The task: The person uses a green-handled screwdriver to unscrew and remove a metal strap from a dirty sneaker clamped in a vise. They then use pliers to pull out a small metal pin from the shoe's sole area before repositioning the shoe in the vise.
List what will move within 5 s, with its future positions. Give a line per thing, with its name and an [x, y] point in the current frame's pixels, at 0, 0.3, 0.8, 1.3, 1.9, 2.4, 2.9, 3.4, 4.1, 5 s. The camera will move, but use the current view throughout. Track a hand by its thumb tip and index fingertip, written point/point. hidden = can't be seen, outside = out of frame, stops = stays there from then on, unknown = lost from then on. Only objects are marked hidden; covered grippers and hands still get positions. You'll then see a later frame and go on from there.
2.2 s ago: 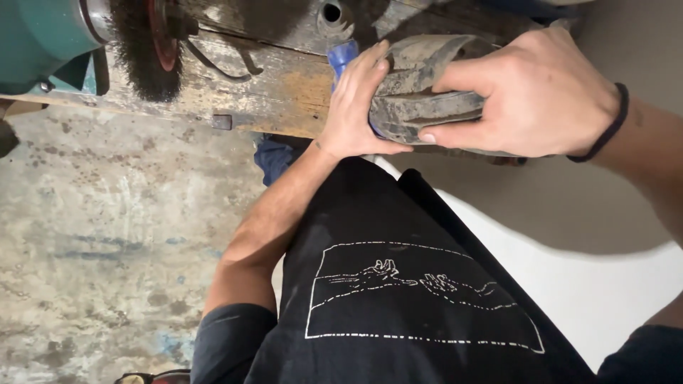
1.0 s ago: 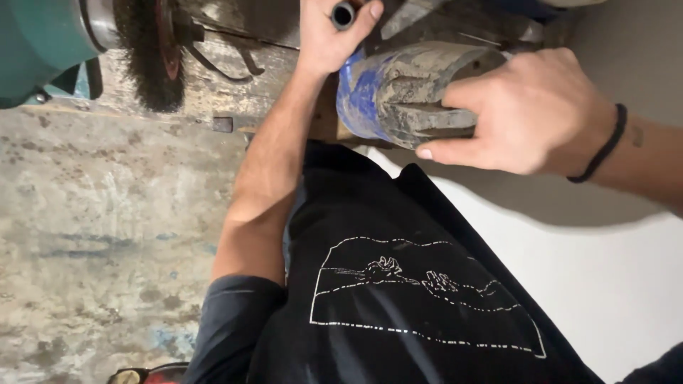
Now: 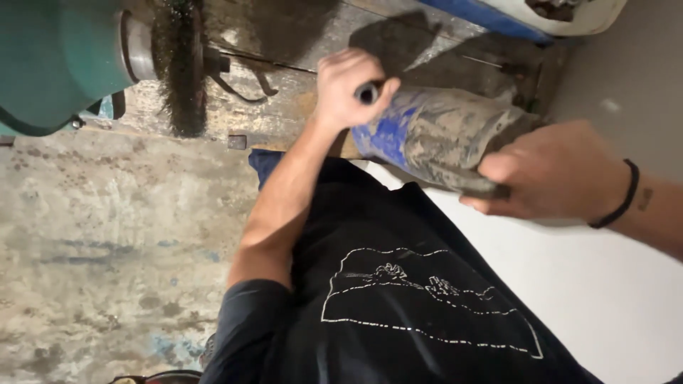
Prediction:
dirty blue and grey submersible pump: [438, 133] [438, 116] [423, 134] [431, 128] [427, 127] [434, 123] [440, 125] [448, 128] [405, 116] [430, 114]
green-handled screwdriver: hidden hidden hidden hidden hidden hidden [564, 151] [564, 151] [516, 142] [511, 206]
left hand: [393, 81]/[374, 86] [382, 176]/[368, 180] [395, 236]/[394, 209] [388, 169]/[393, 76] [410, 173]/[412, 79] [402, 164]/[386, 92] [412, 210]/[398, 205] [413, 208]/[400, 208] [403, 200]/[393, 207] [395, 192]/[399, 170]
right hand: [464, 206]/[507, 182] [518, 158]/[520, 160] [488, 187]/[500, 173] [462, 103]/[490, 76] [459, 103]/[460, 96] [467, 130]/[490, 103] [485, 141]/[532, 117] [495, 137]/[528, 111] [516, 152]/[522, 146] [513, 214]/[534, 194]

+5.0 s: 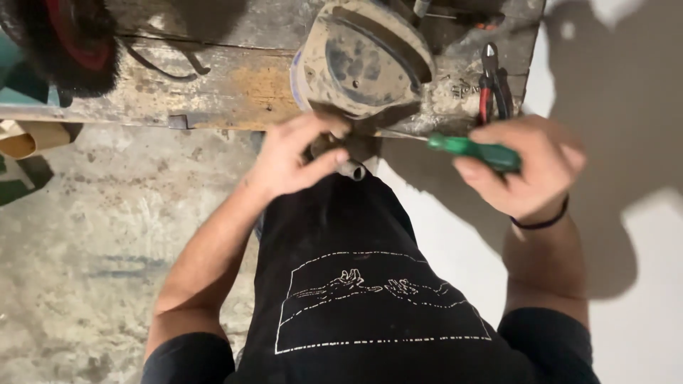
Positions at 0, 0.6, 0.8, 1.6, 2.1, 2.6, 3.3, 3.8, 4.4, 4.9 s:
dirty blue and grey submersible pump: [361, 62] [361, 48] [364, 49] [367, 47] [374, 60] [344, 55] [326, 55] [323, 50] [326, 62] [317, 61]
green-handled screwdriver: [454, 146] [394, 97] [393, 100] [389, 100] [401, 121] [378, 128] [371, 134] [383, 138] [381, 138] [374, 136]
left hand: [342, 157]/[342, 133] [343, 122]/[375, 101] [344, 123]/[377, 103] [348, 122]/[380, 107] [352, 114]/[372, 109] [364, 142]/[370, 118] [371, 149]/[364, 123] [369, 143]/[361, 124] [374, 146]/[366, 126] [371, 145]/[359, 129]
right hand: [467, 158]/[492, 130] [401, 97]/[427, 94] [393, 99]/[421, 91] [387, 101]/[419, 92] [399, 145]/[432, 120] [424, 134]/[435, 136] [416, 131]/[425, 137] [423, 166]/[442, 168] [379, 165]/[425, 180] [426, 105]/[445, 111]

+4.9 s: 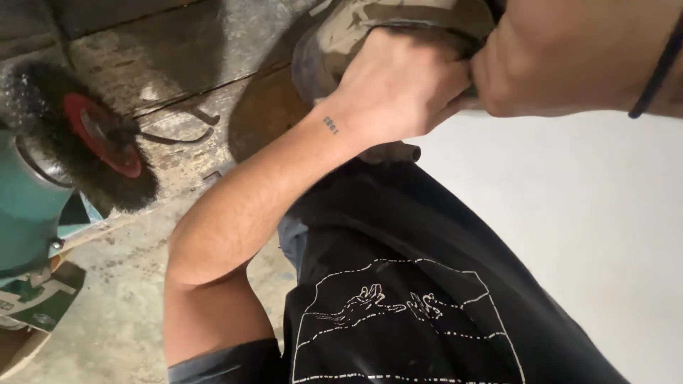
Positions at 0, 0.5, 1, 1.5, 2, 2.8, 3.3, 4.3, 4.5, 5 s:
dirty blue and grey submersible pump: [368, 30] [368, 37] [370, 35] [380, 25] [392, 12] [401, 11] [397, 23] [403, 20] [398, 21] [393, 21]
green-handled screwdriver: [472, 91] [476, 91] [483, 91] [478, 95] [483, 79] [484, 82] [478, 83] [473, 83] [467, 85] [478, 79]
left hand: [468, 102]/[446, 89] [468, 107]/[450, 93] [468, 91]/[453, 87] [479, 109]/[467, 85] [485, 97]/[470, 75] [483, 100]/[471, 77] [477, 104]/[462, 85] [470, 98]/[453, 86] [478, 96]/[457, 82] [479, 98]/[457, 83]
right hand: [528, 25]/[561, 22] [469, 124]/[499, 115] [521, 60]/[547, 58] [521, 70]/[552, 67] [496, 111]/[553, 98] [517, 101]/[555, 92] [475, 117]/[511, 94] [487, 117]/[536, 109] [518, 76]/[541, 70] [502, 106]/[553, 95]

